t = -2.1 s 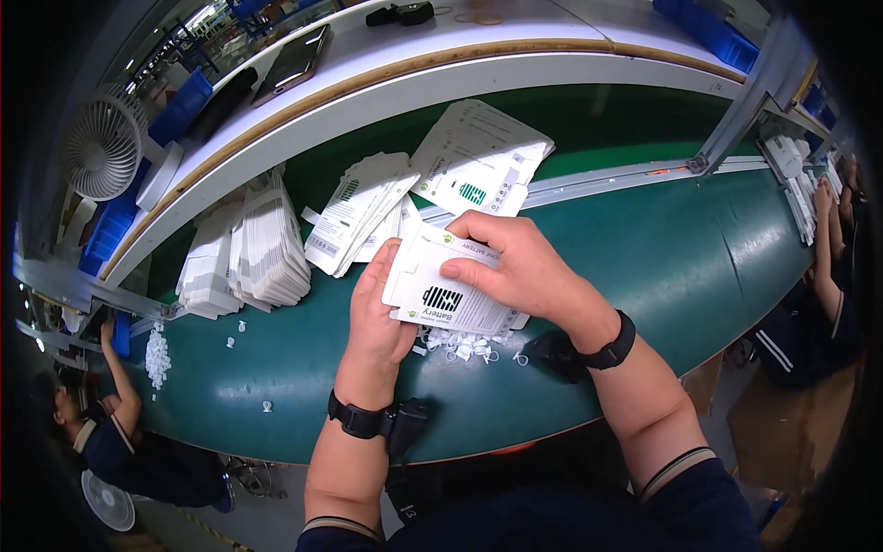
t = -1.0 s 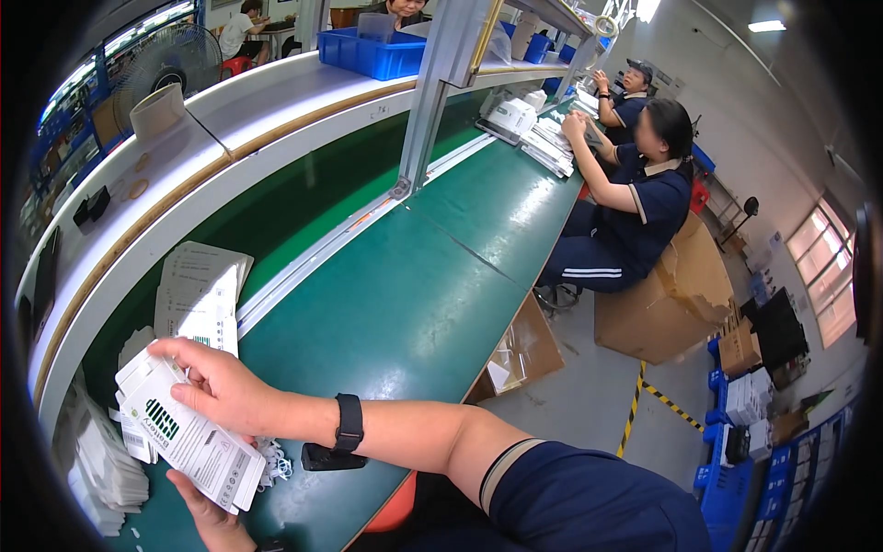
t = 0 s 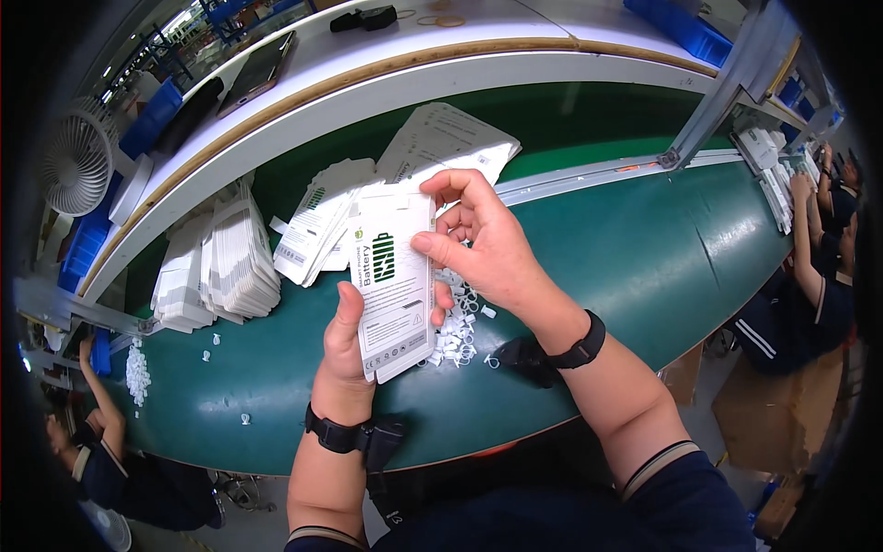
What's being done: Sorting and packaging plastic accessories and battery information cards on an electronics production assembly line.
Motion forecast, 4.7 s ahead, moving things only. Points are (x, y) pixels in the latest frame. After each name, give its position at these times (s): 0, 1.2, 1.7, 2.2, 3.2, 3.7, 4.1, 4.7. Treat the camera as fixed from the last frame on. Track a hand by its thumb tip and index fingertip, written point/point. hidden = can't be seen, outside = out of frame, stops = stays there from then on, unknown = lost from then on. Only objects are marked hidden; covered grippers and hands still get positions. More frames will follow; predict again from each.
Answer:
white battery packaging box: (393, 283) (395, 311) (410, 294) (375, 276) (420, 268) (425, 289) (431, 305) (419, 355)
left hand: (331, 277)/(429, 253) (354, 279)/(425, 259) (372, 265)/(401, 242) (333, 250)/(354, 234) (404, 269)/(356, 215) (367, 258)/(360, 244) (367, 258)/(355, 249) (349, 260)/(359, 235)
right hand: (418, 244)/(426, 194) (407, 256)/(424, 239) (421, 231)/(435, 238) (393, 305)/(402, 300) (437, 203)/(445, 232) (429, 220)/(426, 201) (424, 226)/(422, 218) (407, 244)/(410, 248)

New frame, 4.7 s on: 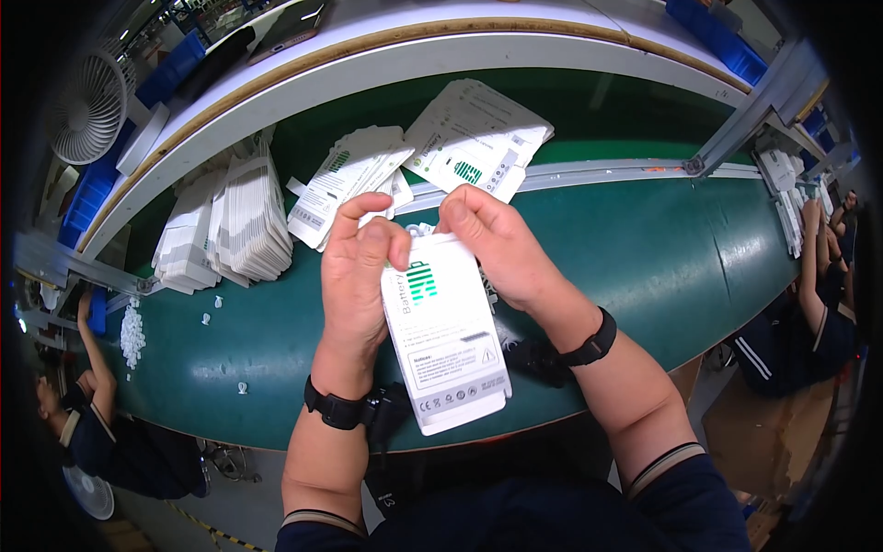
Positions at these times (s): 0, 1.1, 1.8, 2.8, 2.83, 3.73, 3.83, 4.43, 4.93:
white battery packaging box: (441, 331) (434, 226) (415, 221) (432, 209) (436, 205) (510, 217) (542, 188) (626, 198) (626, 198)
white battery packaging box: (339, 182) (339, 182) (339, 182) (339, 182) (339, 182) (363, 184) (358, 186) (347, 186) (319, 157)
left hand: (379, 223)/(390, 199) (445, 270)/(412, 179) (434, 261)/(397, 179) (402, 222)/(393, 197) (402, 222)/(398, 197) (359, 222)/(353, 196) (339, 222)/(327, 194) (308, 230)/(306, 201) (279, 209)/(279, 189)
right hand: (439, 214)/(440, 219) (473, 187)/(467, 163) (466, 202)/(446, 164) (416, 272)/(440, 163) (424, 261)/(446, 159) (497, 234)/(486, 174) (524, 208)/(521, 149) (551, 172)/(567, 133) (495, 185)/(504, 142)

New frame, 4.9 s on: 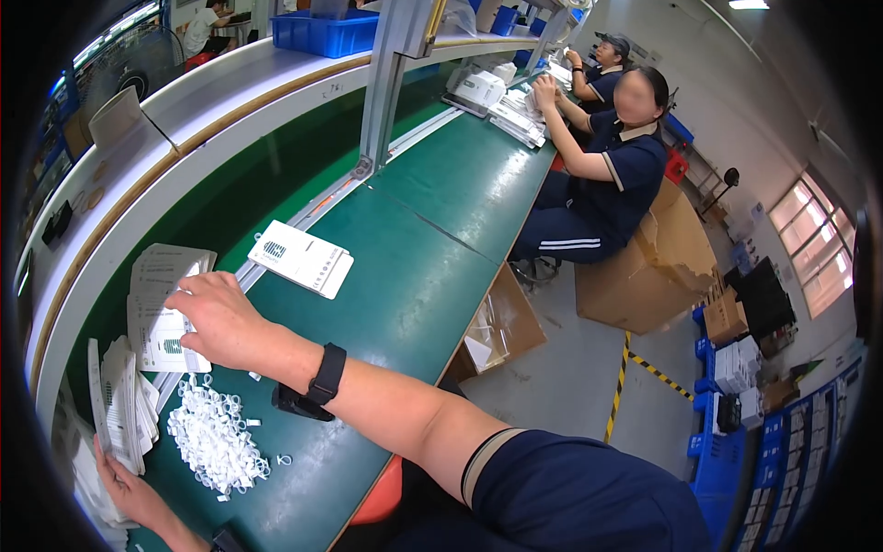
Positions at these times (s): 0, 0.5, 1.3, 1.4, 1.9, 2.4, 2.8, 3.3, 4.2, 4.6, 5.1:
white battery packaging box: (98, 397) (129, 380) (170, 399) (178, 412) (203, 457) (204, 440) (203, 441) (207, 491) (220, 452) (220, 461) (186, 465)
left hand: (107, 455)/(97, 438) (124, 449)/(119, 430) (170, 442)/(165, 419) (163, 442)/(159, 420) (152, 449)/(152, 427) (144, 433)/(161, 406) (145, 431)/(149, 407) (162, 429)/(189, 420) (165, 429)/(179, 416) (164, 430)/(178, 418) (111, 453)/(117, 425)
right hand: (192, 344)/(174, 304) (154, 352)/(144, 305) (158, 341)/(151, 327) (159, 356)/(152, 341) (166, 412)/(151, 391) (178, 398)/(166, 380) (175, 395)/(165, 382) (177, 431)/(164, 420) (173, 410)/(164, 403) (177, 428)/(168, 417) (192, 352)/(191, 350)

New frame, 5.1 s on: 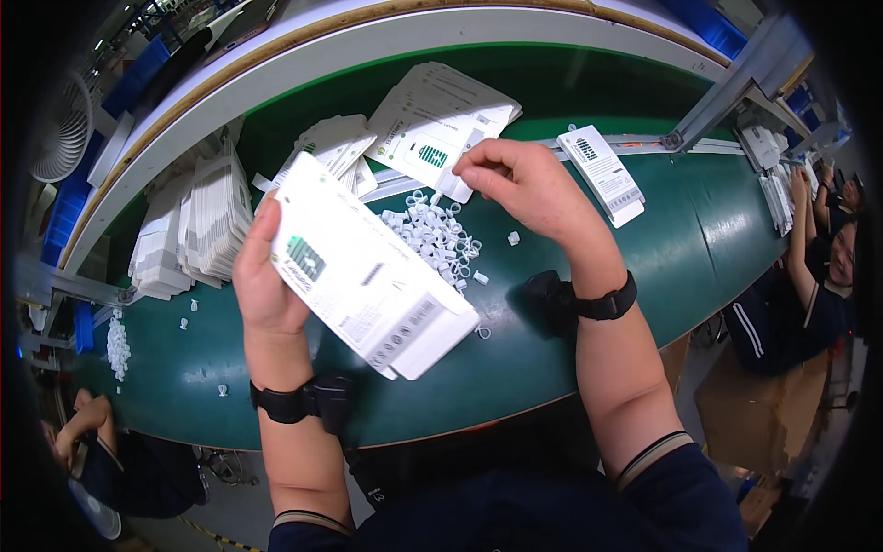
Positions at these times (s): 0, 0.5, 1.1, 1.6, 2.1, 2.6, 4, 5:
white battery packaging box: (362, 269) (368, 260) (442, 258) (434, 238) (439, 234) (431, 223) (438, 254) (404, 263)
small white plastic hang hook: (513, 239) hidden hidden (412, 211) hidden hidden hidden hidden
left hand: (272, 205)/(307, 183) (275, 201)/(313, 180) (379, 212)/(394, 208) (382, 212)/(398, 207) (426, 237)/(413, 205) (390, 228)/(409, 209) (386, 241)/(381, 230) (318, 225)/(338, 203)
right hand: (470, 174)/(464, 172) (510, 236)/(508, 218) (438, 222)/(441, 211) (424, 219)/(427, 204) (428, 208)/(435, 202) (427, 209)/(434, 204) (402, 230)/(407, 224) (386, 223)/(395, 209)

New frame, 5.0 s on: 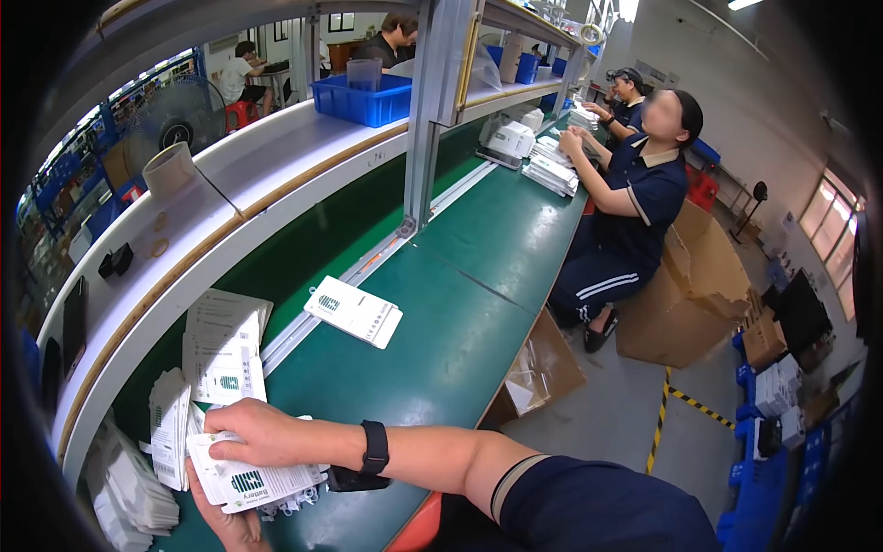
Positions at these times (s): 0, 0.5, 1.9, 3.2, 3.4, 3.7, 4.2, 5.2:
white battery packaging box: (255, 469) (256, 458) (244, 464) (222, 491) (223, 487) (229, 481) (230, 485) (233, 466)
left hand: (191, 468)/(195, 446) (186, 466)/(198, 441) (179, 476)/(190, 448) (167, 497)/(191, 444) (176, 493)/(203, 450) (183, 482)/(231, 438) (189, 484)/(234, 438) (203, 461)/(206, 443)
right hand: (219, 454)/(221, 440) (220, 447)/(221, 429) (210, 438)/(198, 419) (220, 457)/(181, 417) (224, 453)/(185, 415) (226, 440)/(192, 406) (226, 437)/(196, 421) (227, 453)/(234, 446)

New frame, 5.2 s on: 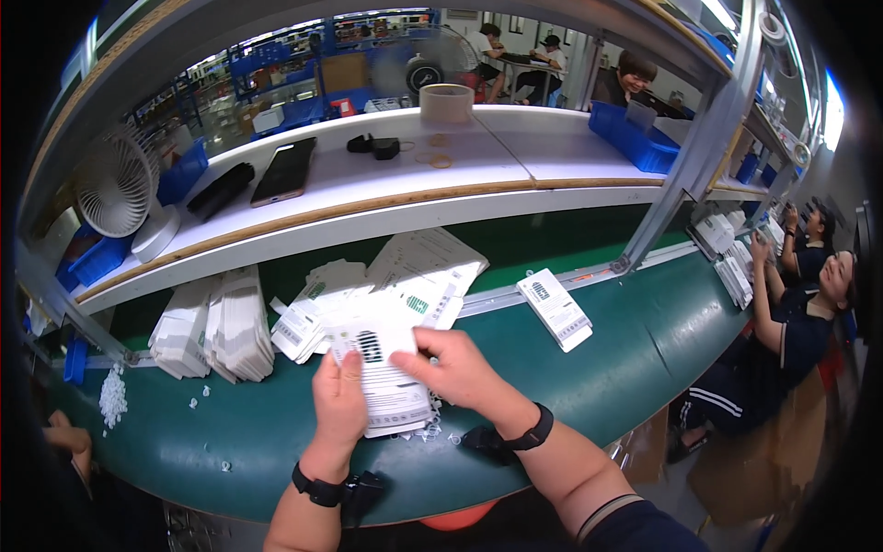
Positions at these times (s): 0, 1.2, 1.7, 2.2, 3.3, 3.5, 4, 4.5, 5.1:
white battery packaging box: (382, 373) (391, 376) (372, 394) (368, 431) (402, 333) (390, 345) (380, 353) (367, 348) (361, 341)
left hand: (354, 352)/(365, 340) (355, 353)/(345, 329) (325, 343)/(326, 335) (300, 343)/(317, 323) (383, 384)/(357, 323) (399, 384)/(378, 318) (393, 384)/(372, 321) (385, 377)/(361, 313) (385, 374)/(353, 311)
right hand: (394, 359)/(397, 357) (402, 346)/(398, 313) (385, 360)/(381, 333) (372, 359)/(376, 352) (432, 311)/(443, 295) (422, 327)/(423, 305) (416, 328)/(407, 308) (413, 344)/(396, 311) (397, 349)/(387, 311)

